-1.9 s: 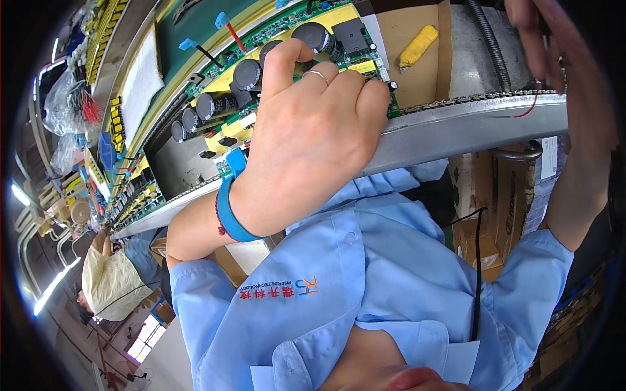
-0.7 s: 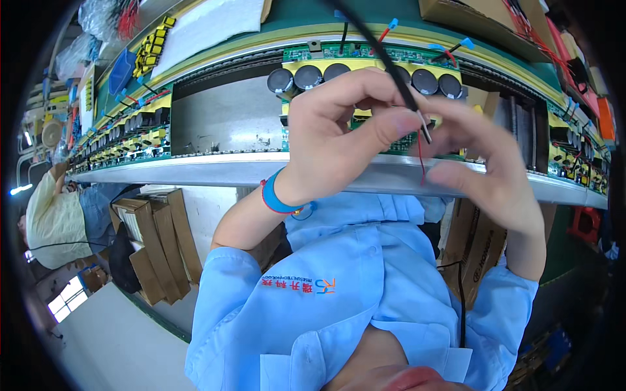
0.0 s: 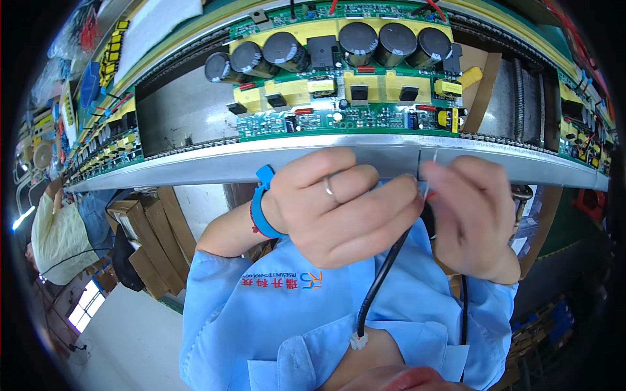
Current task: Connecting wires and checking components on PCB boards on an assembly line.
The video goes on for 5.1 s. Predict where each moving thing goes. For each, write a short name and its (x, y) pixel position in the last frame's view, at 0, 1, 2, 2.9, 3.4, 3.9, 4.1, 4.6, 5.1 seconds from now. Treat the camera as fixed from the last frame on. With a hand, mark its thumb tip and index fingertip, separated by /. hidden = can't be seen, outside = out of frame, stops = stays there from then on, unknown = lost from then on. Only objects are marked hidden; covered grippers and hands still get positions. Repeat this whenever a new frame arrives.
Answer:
black sleeved cable with white connector: (385, 269) (389, 239) (419, 134) (323, 48) (355, 61) (370, 67) (370, 68) (359, 66) (355, 67)
left hand: (384, 195)/(405, 191) (394, 162)/(407, 137) (404, 214)/(395, 180) (353, 105)/(347, 88) (105, 59)/(99, 47) (110, 57)/(105, 45) (105, 54)/(95, 45) (319, 136)/(326, 112) (315, 134)/(327, 105)
right hand: (436, 189)/(427, 163) (435, 146)/(430, 130) (448, 127)/(434, 107) (444, 127)/(428, 101) (436, 130)/(412, 99) (487, 155)/(482, 131) (499, 150)/(488, 124) (488, 113)/(480, 100) (477, 97)/(468, 84)

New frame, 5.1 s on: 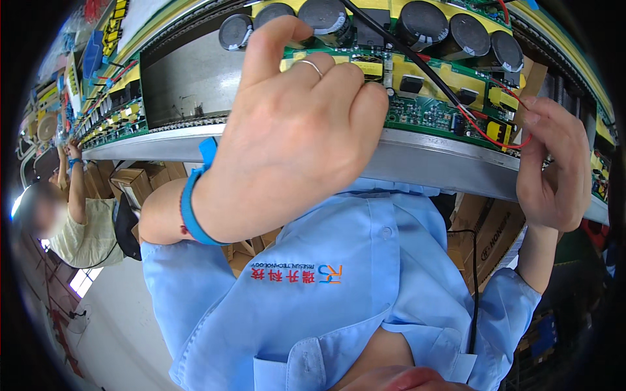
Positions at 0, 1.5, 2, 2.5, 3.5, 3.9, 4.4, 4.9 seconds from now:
black sleeved cable with white connector: (406, 51) (507, 91) stops
black sleeved cable with white connector: hidden hidden hidden hidden (308, 212) (309, 266) (320, 253) (320, 254)
left hand: (345, 121)/(366, 91) (376, 120)/(397, 96) (456, 134)/(480, 114) (450, 113)/(492, 74) (364, 135)/(374, 136) (387, 192)/(393, 175) (387, 178)/(399, 147) (393, 175)/(401, 150)

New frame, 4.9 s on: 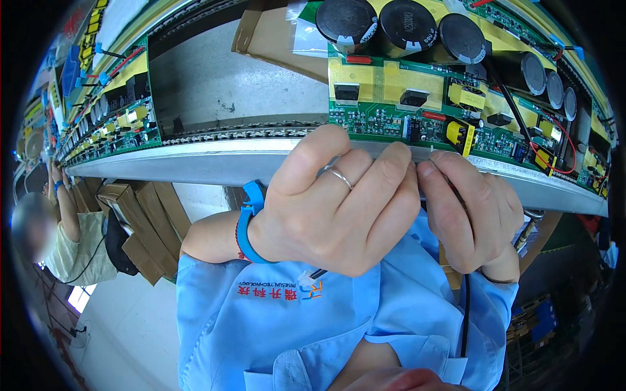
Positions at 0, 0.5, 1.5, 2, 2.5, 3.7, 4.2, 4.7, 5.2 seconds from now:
black sleeved cable with white connector: (321, 273) (322, 272) (413, 179) (401, 185) (448, 302) (487, 283) (487, 289) (562, 90) (515, 81)
left hand: (391, 186)/(399, 162) (392, 191)/(401, 163) (375, 204)/(407, 193) (356, 215)/(390, 211) (420, 210)/(434, 206) (433, 241)/(456, 213) (438, 248)/(466, 212) (465, 145)/(485, 121) (260, 96)/(266, 37)
right hand: (437, 175)/(432, 159) (435, 179)/(431, 161) (445, 155)/(439, 142) (440, 148)/(433, 137) (538, 193)/(542, 168) (520, 109)/(525, 97) (513, 105)/(515, 96) (584, 160)/(595, 143) (534, 179)/(548, 155)

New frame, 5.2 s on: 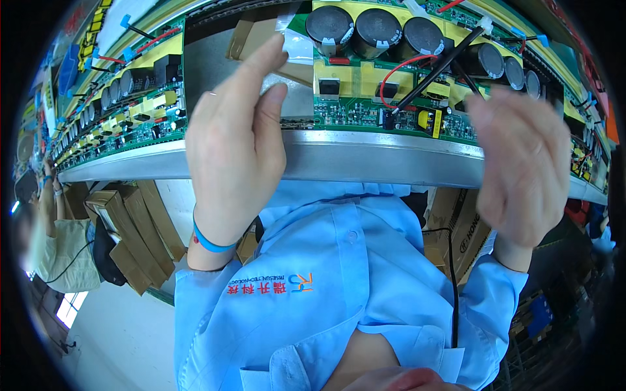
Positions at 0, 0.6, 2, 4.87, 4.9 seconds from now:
green circuit board with capacitors: (435, 80) (500, 96) (574, 151) stops
green circuit board with capacitors: (139, 96) (139, 96) (240, 82) (267, 72) (267, 72)
left hand: (272, 93)/(280, 51) (366, 118)/(407, 73) (197, 147)/(185, 123) (433, 134)/(429, 119) (429, 140)/(424, 126)
right hand: (468, 130)/(463, 104) (401, 163)/(390, 134) (551, 161)/(548, 138) (491, 26)/(486, 34) (489, 22)/(487, 30)

